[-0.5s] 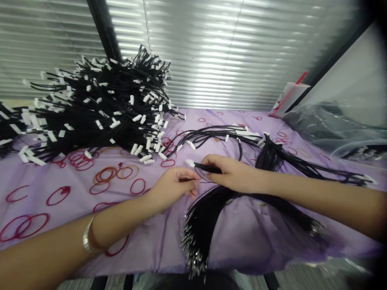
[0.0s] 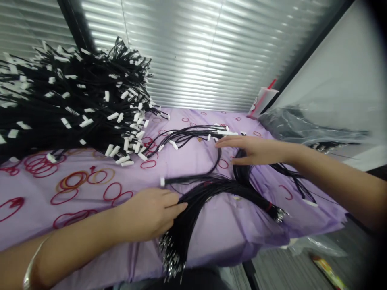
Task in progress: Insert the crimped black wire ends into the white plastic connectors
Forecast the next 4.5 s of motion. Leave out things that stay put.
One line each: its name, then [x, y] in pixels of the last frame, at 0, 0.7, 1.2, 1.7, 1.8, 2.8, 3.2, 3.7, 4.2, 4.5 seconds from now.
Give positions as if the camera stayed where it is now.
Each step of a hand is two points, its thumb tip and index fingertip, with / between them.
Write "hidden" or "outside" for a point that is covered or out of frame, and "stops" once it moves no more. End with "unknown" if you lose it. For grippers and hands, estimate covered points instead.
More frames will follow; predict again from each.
black wire harness with white connectors: [213, 169] [305, 100] hidden hidden hidden hidden hidden hidden hidden hidden
black wire harness with white connectors: hidden hidden hidden hidden hidden hidden hidden [179, 126] [197, 83] [210, 111]
left hand: [172, 214]/[188, 209] [170, 210]/[189, 209] [169, 208]/[189, 208] [171, 208]/[191, 208] [170, 207]/[189, 208] [178, 223]/[190, 215] [177, 223]/[189, 214] [176, 221]/[190, 214] [147, 153]/[159, 148] [162, 163]/[167, 166]
right hand: [230, 164]/[214, 150] [302, 105]/[299, 105] [297, 140]/[286, 133] unknown

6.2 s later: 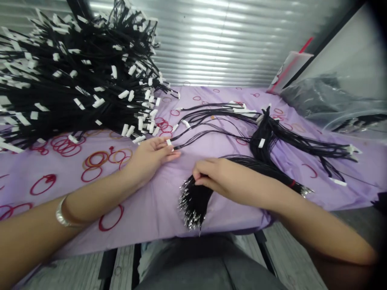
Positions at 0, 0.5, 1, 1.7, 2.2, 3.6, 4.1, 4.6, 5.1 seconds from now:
black wire harness with white connectors: [212, 131] [224, 130] [221, 141] [222, 140] [222, 138] [217, 138] [221, 138] stops
left hand: [177, 149]/[175, 146] [187, 154]/[186, 152] [186, 172]/[187, 170] [187, 173]/[190, 171] [188, 174]/[190, 169] [183, 160]/[183, 166] [188, 169]/[187, 167] [189, 170]/[189, 171] [190, 171]/[191, 170]
right hand: [198, 181]/[198, 186] [200, 172]/[202, 177] [198, 171]/[198, 177] [198, 171]/[197, 175] [192, 170]/[190, 175] [196, 175]/[193, 178] [197, 168]/[192, 172] [196, 169]/[191, 174] [197, 170]/[193, 176]

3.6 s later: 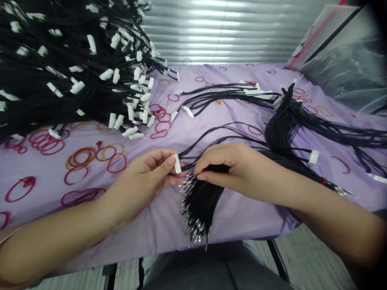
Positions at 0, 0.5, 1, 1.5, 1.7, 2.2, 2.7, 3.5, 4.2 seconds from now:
left hand: [183, 157]/[183, 164] [190, 168]/[189, 165] [190, 169]/[191, 170] [192, 170]/[194, 169] [191, 171]/[194, 170] [191, 171]/[193, 169] [181, 159]/[185, 156] [187, 165]/[191, 158] [188, 167]/[192, 161]
right hand: [200, 176]/[196, 179] [202, 166]/[195, 171] [200, 168]/[194, 174] [201, 169]/[196, 176] [202, 171]/[198, 179] [197, 166]/[195, 172] [200, 169]/[198, 170] [199, 165]/[200, 171] [196, 167]/[197, 171]

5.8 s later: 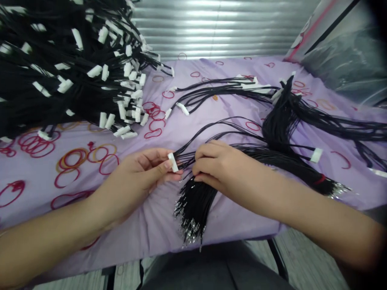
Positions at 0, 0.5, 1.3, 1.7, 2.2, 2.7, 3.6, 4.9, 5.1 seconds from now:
black wire harness with white connectors: [225, 123] [225, 122] [228, 127] [227, 126] [230, 127] [230, 128] [229, 130] [228, 124] [227, 124]
left hand: [180, 163]/[180, 161] [181, 164]/[182, 158] [182, 166]/[187, 164] [180, 166]/[185, 163] [183, 168]/[189, 164] [186, 171]/[194, 166] [184, 170]/[194, 167] [182, 164]/[185, 163] [183, 166]/[187, 163]
right hand: [195, 176]/[196, 179] [194, 173]/[194, 179] [200, 165]/[200, 173] [203, 169]/[206, 178] [203, 171]/[204, 180] [202, 170]/[203, 180] [197, 172]/[194, 181] [199, 166]/[191, 166] [199, 173]/[198, 178]

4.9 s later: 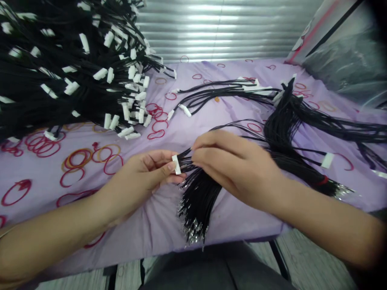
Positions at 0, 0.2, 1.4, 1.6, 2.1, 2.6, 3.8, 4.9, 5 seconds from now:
black wire harness with white connectors: [231, 126] [231, 125] [228, 125] [228, 124] [229, 125] [231, 127] [232, 127] [244, 138] [239, 139]
left hand: [186, 164]/[189, 163] [186, 166]/[190, 163] [185, 162]/[184, 158] [185, 163]/[188, 157] [185, 163]/[189, 161] [186, 165]/[189, 162] [183, 154]/[185, 141] [231, 89]/[224, 99] [215, 100]/[210, 108]
right hand: [202, 166]/[195, 166] [202, 173]/[201, 178] [195, 173]/[195, 178] [195, 169]/[191, 172] [198, 166]/[193, 169] [201, 166]/[199, 171] [196, 188]/[194, 189] [204, 181]/[203, 186] [203, 175]/[201, 181]

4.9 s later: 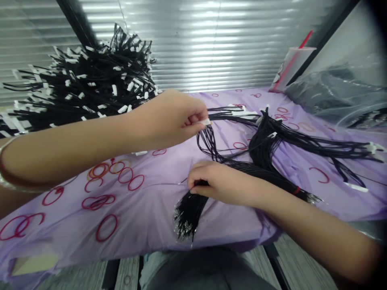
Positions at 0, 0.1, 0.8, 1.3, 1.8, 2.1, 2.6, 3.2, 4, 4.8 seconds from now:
black wire harness with white connectors: [216, 155] [214, 155] [220, 161] [211, 168] [208, 170] stops
single black crimped wire: [197, 178] [193, 181] [200, 170] [201, 170] [198, 174] [198, 173] [199, 173] [197, 173] stops
left hand: [204, 125]/[202, 129] [196, 130]/[194, 135] [184, 166]/[182, 168] [180, 177]/[181, 178] [181, 177]/[182, 180] [182, 177]/[182, 179] [182, 178]/[182, 179] [182, 179]/[185, 179] [181, 182]/[185, 183] [183, 182]/[187, 181]
right hand: [194, 188]/[193, 193] [193, 183]/[191, 188] [191, 173]/[194, 179] [197, 175]/[201, 182] [197, 177]/[199, 184] [197, 177]/[199, 183] [198, 177]/[199, 183] [196, 177]/[197, 185] [195, 177]/[196, 184] [189, 176]/[190, 182]

